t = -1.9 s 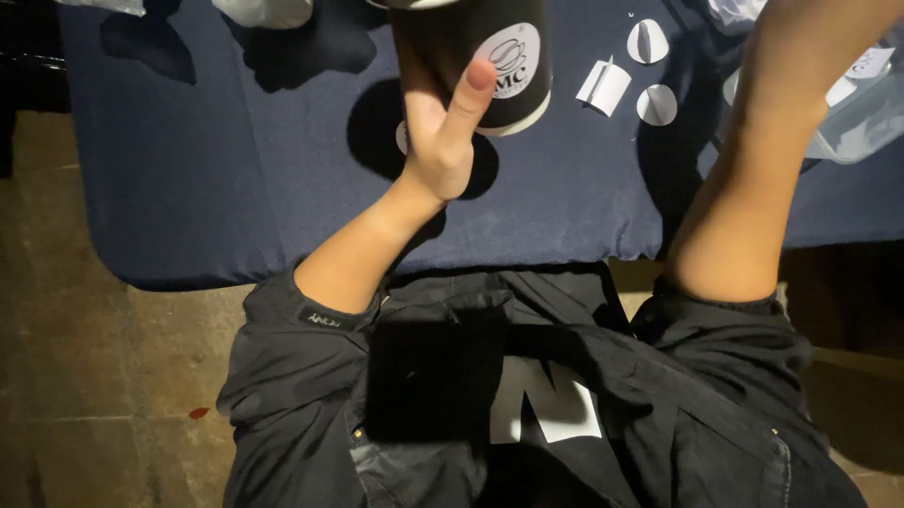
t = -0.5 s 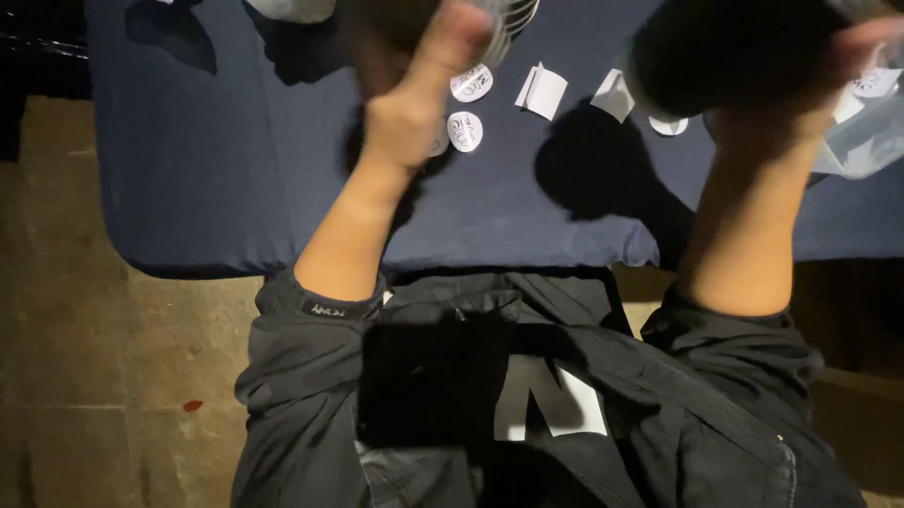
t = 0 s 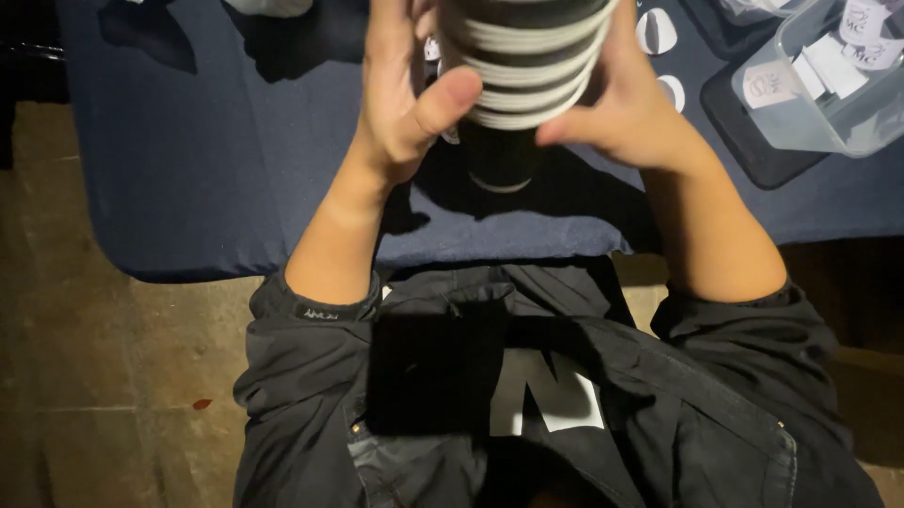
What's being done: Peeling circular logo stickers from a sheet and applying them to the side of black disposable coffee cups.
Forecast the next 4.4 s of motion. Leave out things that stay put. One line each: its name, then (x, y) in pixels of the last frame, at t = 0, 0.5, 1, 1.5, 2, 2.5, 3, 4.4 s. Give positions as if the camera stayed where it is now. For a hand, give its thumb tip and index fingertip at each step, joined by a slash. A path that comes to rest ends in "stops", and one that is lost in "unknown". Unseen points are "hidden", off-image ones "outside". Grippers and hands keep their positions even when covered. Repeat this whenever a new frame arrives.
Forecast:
black paper cup: hidden (499, 59) (487, 66) (504, 74) (498, 62) (502, 60) (506, 62) (508, 41)
round white logo sticker: (671, 95) (671, 95) (662, 104) (679, 67) outside (581, 16) (582, 14) (552, 35)
left hand: (475, 86)/outside (493, 43)/outside (420, 26)/(480, 0) (464, 67)/(512, 7) (497, 83)/outside (548, 87)/(538, 27) (544, 80)/(529, 13) (532, 55)/outside
right hand: (545, 129)/outside (643, 48)/(627, 56) (681, 106)/(661, 118) (679, 70)/(696, 49) (632, 18)/outside (563, 27)/(578, 15) outside (565, 41)/(595, 43)

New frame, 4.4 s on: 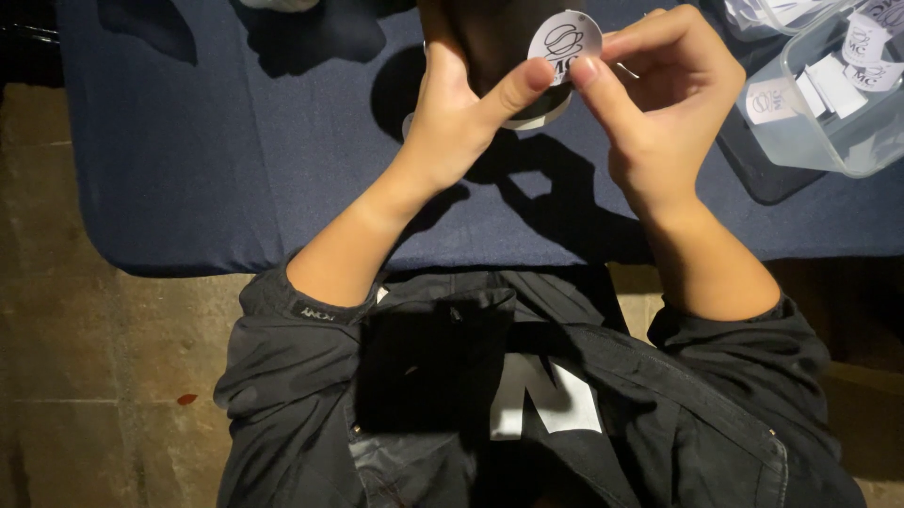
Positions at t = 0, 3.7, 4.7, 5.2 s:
black paper cup: hidden (529, 46) (535, 38) (461, 48)
left hand: (541, 65)/outside (572, 98)/outside (512, 39)/outside (471, 111)/(509, 56)
right hand: (575, 52)/(606, 56) (586, 90)/outside (550, 49)/outside (702, 54)/(661, 18)

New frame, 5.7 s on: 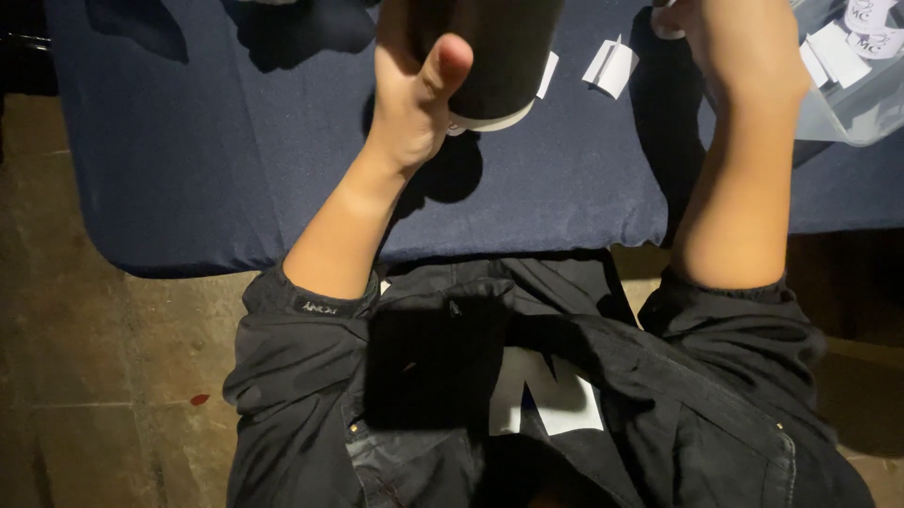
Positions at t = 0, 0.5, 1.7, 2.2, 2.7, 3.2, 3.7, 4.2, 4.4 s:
black paper cup: (492, 54) (506, 54) (523, 46) (522, 49) (510, 47) (504, 43) (482, 40) (503, 45) (521, 46)
round white logo sticker: (649, 5) outside (620, 64) (585, 48) (574, 48) (556, 36) (511, 21) (529, 50) (553, 60)
left hand: (456, 52)/outside (465, 27)/outside (514, 41)/outside (510, 28)/outside (557, 79)/outside (536, 50)/outside (489, 32)/outside (517, 42)/outside (543, 53)/outside

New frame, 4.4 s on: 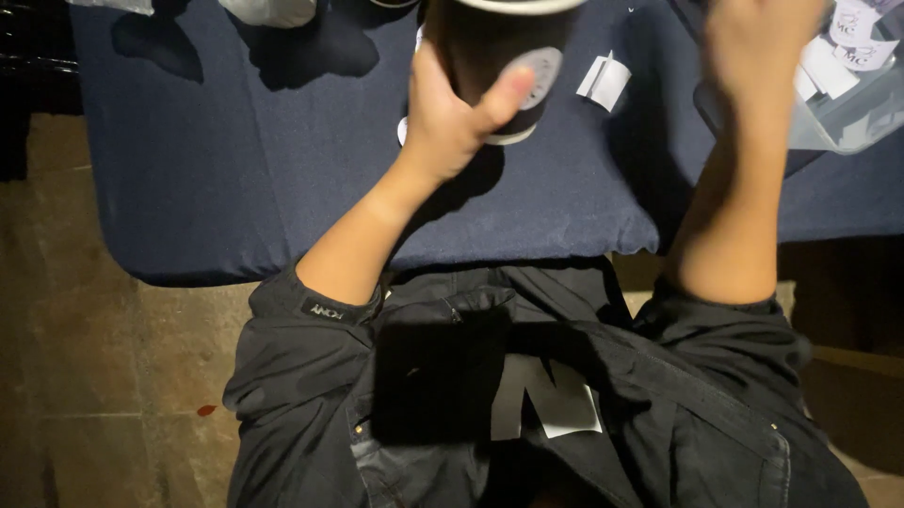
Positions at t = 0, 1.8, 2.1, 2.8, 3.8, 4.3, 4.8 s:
black paper cup: hidden hidden hidden (497, 56) (464, 76) (483, 73) (509, 58)
square white logo sticker: (605, 82) hidden hidden hidden (618, 98) (600, 63) (623, 38)
right hand: (681, 6)/(684, 18) (575, 74)/outside (574, 104)/(550, 4) (553, 54)/outside (625, 83)/(617, 84) (597, 47)/(616, 44) (624, 56)/(619, 29)

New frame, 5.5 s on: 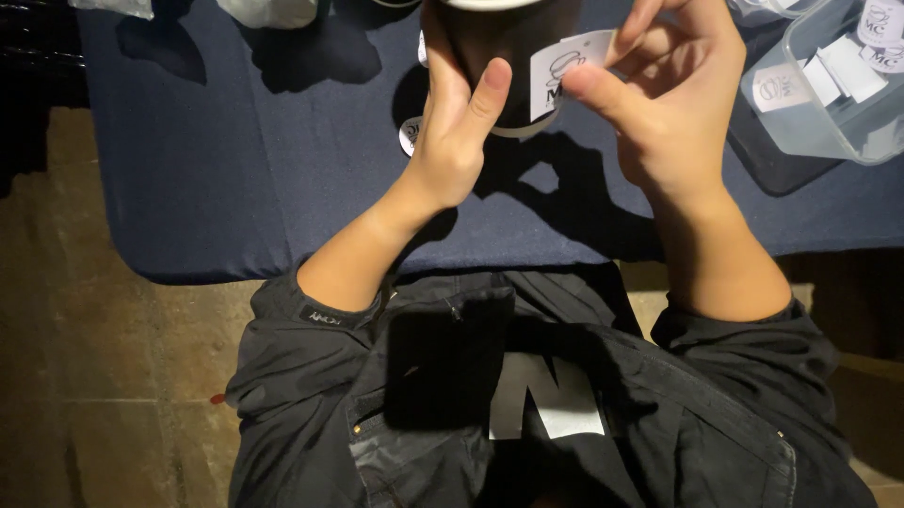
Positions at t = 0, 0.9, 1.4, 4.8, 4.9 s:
black paper cup: (508, 62) (495, 58) (470, 51) hidden hidden
square white logo sticker: (569, 71) (538, 62) (494, 41) hidden hidden
left hand: (497, 64)/outside (521, 74)/outside (481, 58)/outside (437, 72)/(444, 76) (473, 39)/(466, 42)
right hand: (560, 73)/(638, 38) (565, 48)/(608, 30) (521, 30)/(537, 22) (596, 13)/outside (555, 24)/(553, 25)

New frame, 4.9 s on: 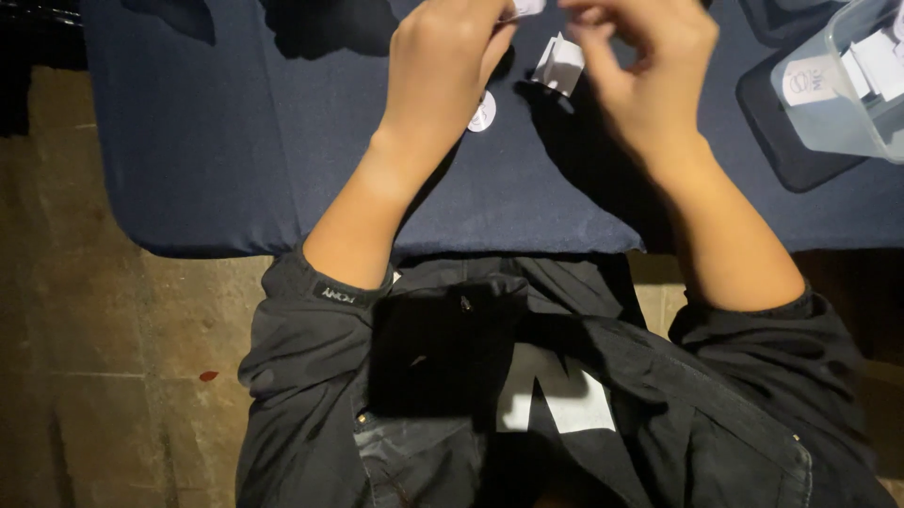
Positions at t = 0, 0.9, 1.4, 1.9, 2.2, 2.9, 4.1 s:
round white logo sticker: (523, 7) (563, 7) (575, 6) (580, 6) stops
left hand: (500, 24)/(494, 27) (549, 27)/(554, 14) (554, 26)/(564, 13) (558, 26)/(570, 18) (556, 28)/(571, 14) (557, 29)/(572, 19) (562, 35)/(575, 24)
right hand: (591, 14)/(589, 15) (568, 11)/outside (573, 19)/(567, 10) (574, 21)/(570, 17) (574, 24)/(571, 18) (579, 25)/(571, 22) (577, 31)/(577, 25)

